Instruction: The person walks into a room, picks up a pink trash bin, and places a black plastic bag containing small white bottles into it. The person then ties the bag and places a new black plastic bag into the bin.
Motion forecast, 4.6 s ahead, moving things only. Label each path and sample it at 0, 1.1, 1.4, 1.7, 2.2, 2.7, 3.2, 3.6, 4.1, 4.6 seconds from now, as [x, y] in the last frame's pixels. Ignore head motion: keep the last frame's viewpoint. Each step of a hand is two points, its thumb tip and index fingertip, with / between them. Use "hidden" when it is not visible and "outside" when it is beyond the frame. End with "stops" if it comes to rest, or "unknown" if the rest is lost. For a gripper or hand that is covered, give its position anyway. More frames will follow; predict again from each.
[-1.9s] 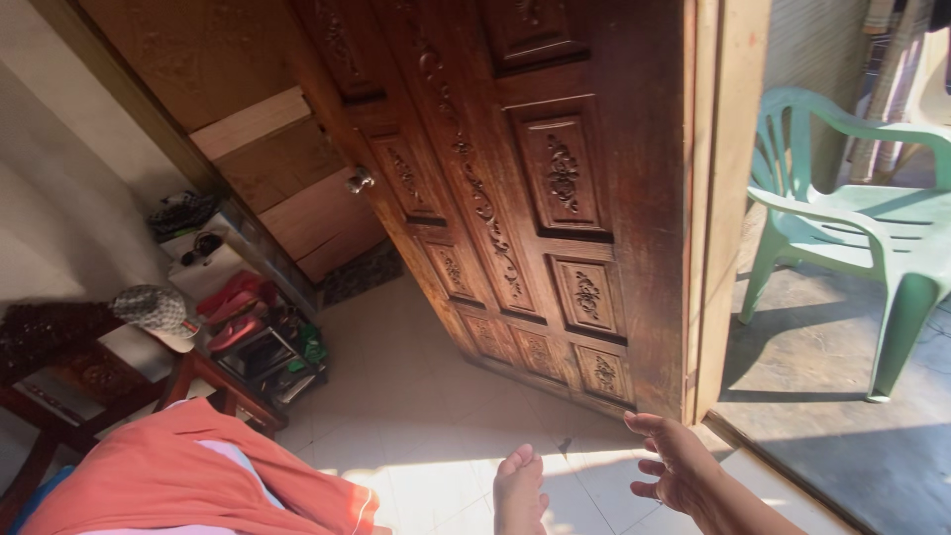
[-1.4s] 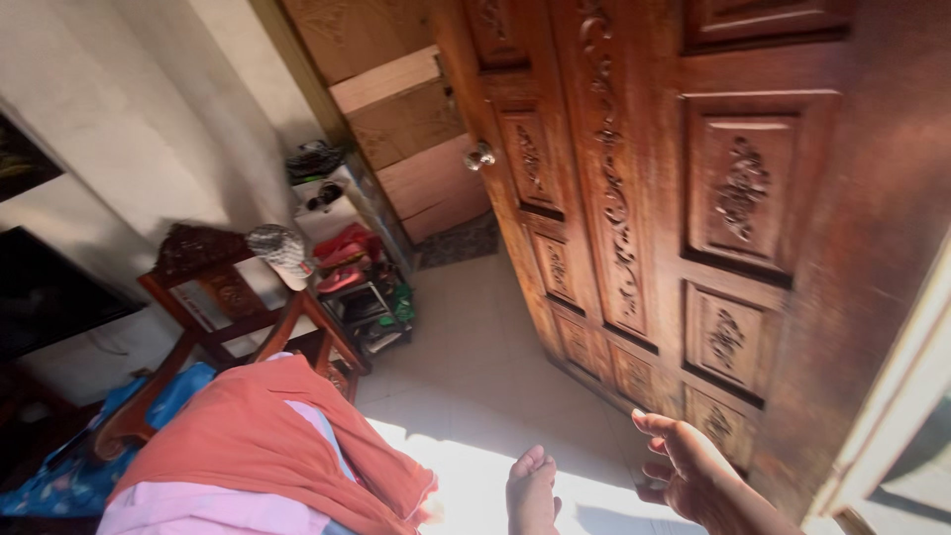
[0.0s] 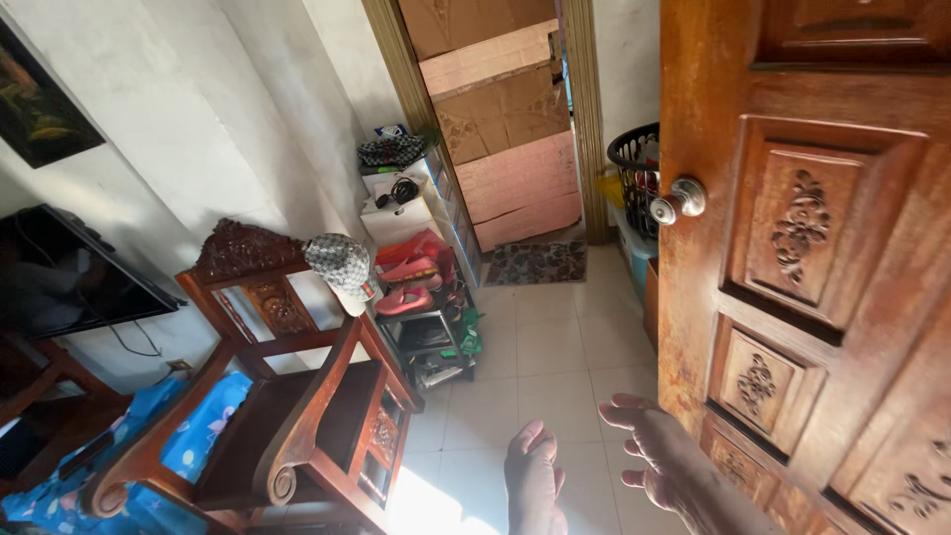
left hand: [550, 442]/[537, 424] [566, 307]/[564, 301] [539, 285]/[536, 284] [545, 259]/[541, 259] [564, 205]/[559, 207] [572, 181]/[572, 183] [587, 165]/[589, 170] [607, 151]/[610, 157] [619, 138]/[620, 141] [630, 118]/[632, 121]
right hand: [602, 408]/[615, 402] [590, 275]/[605, 282] [573, 257]/[588, 266] [574, 236]/[589, 243] [585, 175]/[598, 181] [591, 160]/[607, 169] [607, 148]/[624, 159] [623, 142]/[639, 152] [634, 125]/[648, 136] [639, 104]/[653, 116]

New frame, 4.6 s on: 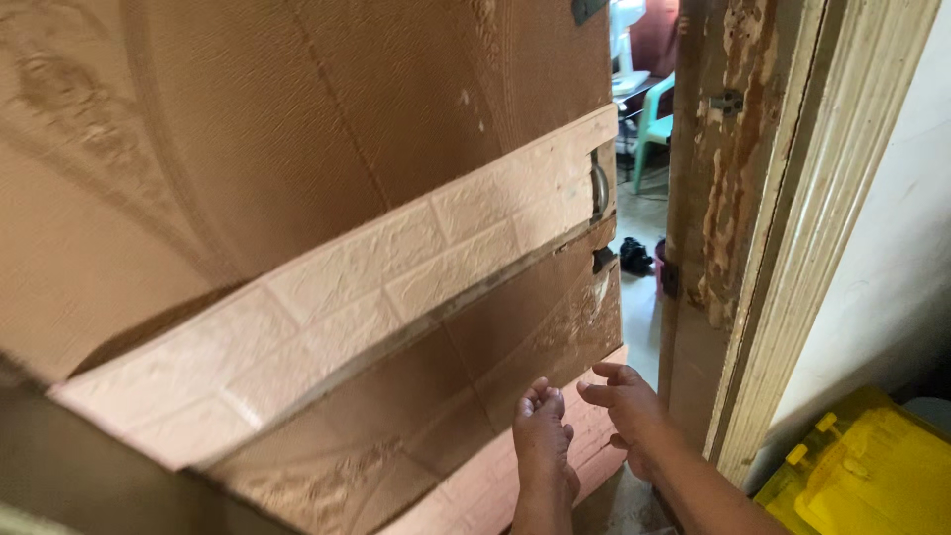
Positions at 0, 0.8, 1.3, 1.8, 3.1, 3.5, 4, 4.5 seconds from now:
brown door with pink brick-pattern panels: [401, 260] [381, 197] [384, 170] [380, 128] [417, 9] [407, 6] [410, 30] hidden
left hand: [555, 394]/[547, 382] [536, 262]/[519, 266] [540, 220]/[540, 223] [536, 188]/[515, 211] [561, 90]/[554, 107] [555, 123]/[558, 126] [534, 94]/[528, 98] [585, 97]/[579, 110]
right hand: [582, 385]/[597, 371] [556, 247]/[580, 236] [557, 197]/[582, 193] [577, 161]/[604, 163] [630, 72]/[653, 84] [636, 59]/[659, 74] [669, 52]/[689, 70] [663, 58]/[678, 76]

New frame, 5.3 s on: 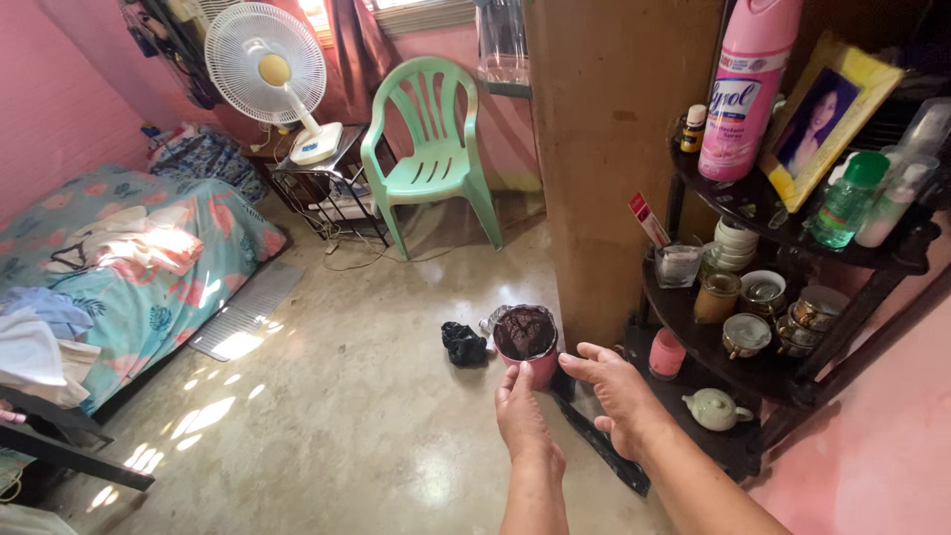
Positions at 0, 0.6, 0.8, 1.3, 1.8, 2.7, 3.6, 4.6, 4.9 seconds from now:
left hand: [522, 366]/[518, 363] [502, 374]/[497, 375] [492, 378]/[487, 380] [505, 360]/[500, 361] [472, 333]/[464, 335] [440, 278]/[438, 278] [425, 253]/[426, 254] [423, 221]/[432, 222] [438, 217]/[447, 218]
right hand: [564, 357]/[581, 348] [518, 366]/[530, 358] [534, 356]/[545, 349] [543, 331]/[562, 331] [523, 289]/[538, 291] [492, 234]/[515, 242] [478, 222]/[499, 230] [452, 212]/[473, 227] [462, 211]/[483, 227]

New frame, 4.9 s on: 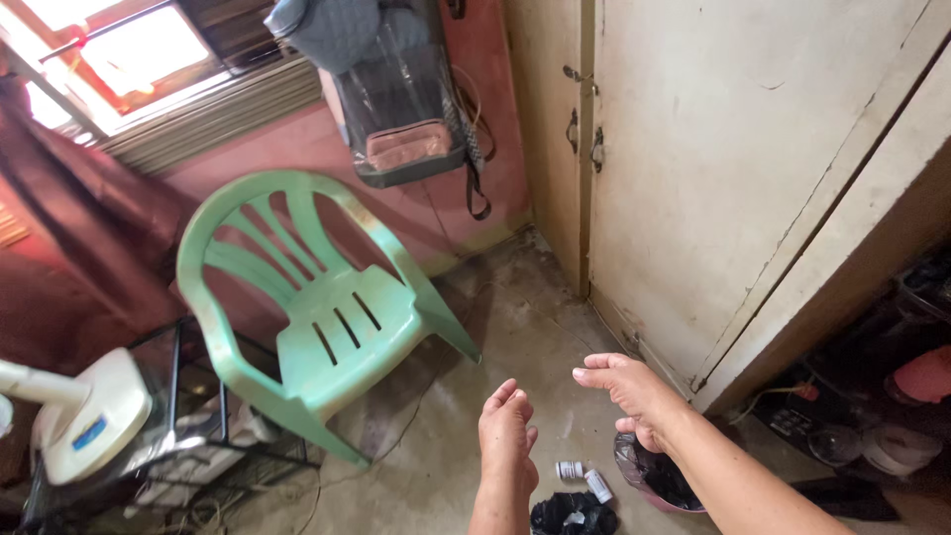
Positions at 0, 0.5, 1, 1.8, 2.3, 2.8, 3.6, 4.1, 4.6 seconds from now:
left hand: [523, 396]/[513, 383] [545, 367]/[543, 353] [583, 388]/[582, 371] [672, 439]/[667, 414] [665, 436]/[663, 416] [618, 439]/[620, 423] [587, 465]/[590, 454] [581, 472]/[585, 460] [565, 494]/[548, 464]
right hand: [577, 371]/[586, 363] [583, 356]/[600, 354] [634, 385]/[655, 386] [737, 478]/[751, 473] [702, 464]/[694, 453] [634, 456]/[649, 456] [595, 480]/[612, 477] [580, 515]/[600, 506] [603, 516]/[603, 506]

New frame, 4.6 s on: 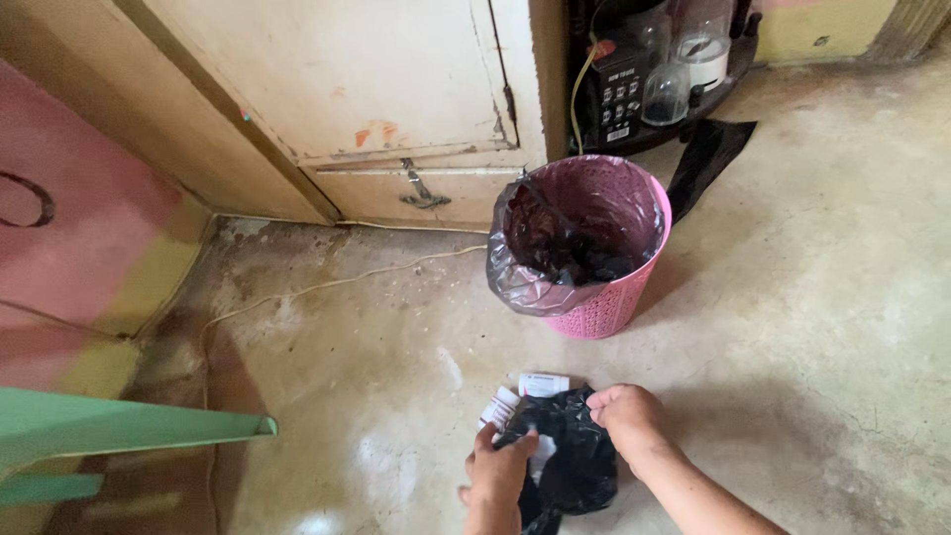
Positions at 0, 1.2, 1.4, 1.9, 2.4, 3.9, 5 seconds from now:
pink plastic trash bin: [585, 247] [585, 247] [585, 247] [585, 247] [585, 247] [585, 247] [558, 246]
crumpled black plastic bag: [562, 458] [484, 383] [505, 315] [622, 170] [585, 212] [643, 418] [643, 418]
translucent black bin liner: [572, 233] [572, 233] [572, 233] [550, 244] [544, 240] [564, 238] [580, 247]
left hand: [537, 435]/[491, 425] [434, 349]/[480, 338] [466, 295]/[496, 287] [577, 323]/[560, 263] [569, 300]/[586, 280] [589, 267]/[588, 258] [614, 284]/[578, 272]
right hand: [597, 412]/[588, 402] [484, 405]/[433, 344] [507, 316]/[472, 295] [624, 165]/[630, 134] [565, 214]/[607, 170] [605, 243]/[613, 250] [669, 231]/[683, 205]

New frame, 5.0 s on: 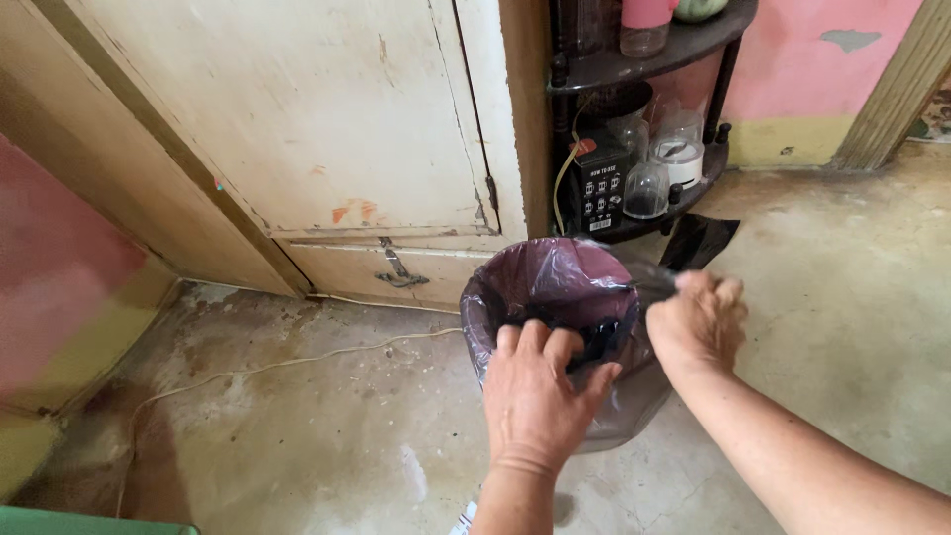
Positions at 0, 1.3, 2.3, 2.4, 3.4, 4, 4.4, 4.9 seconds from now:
pink plastic trash bin: [553, 327] [638, 499] outside outside outside outside outside outside
translucent black bin liner: [576, 327] [641, 505] outside outside outside outside outside outside
left hand: [613, 374]/[574, 356] [595, 437]/[606, 386] outside/[606, 482] outside/[611, 513] outside/[566, 526] outside/[572, 507] outside/[513, 498] outside/[505, 454]
right hand: [669, 310]/[682, 282] [689, 396]/[689, 400] outside/[675, 468] outside/[681, 488] outside/[719, 519] outside/[785, 519] [712, 504]/[658, 415] [746, 498]/[733, 455]

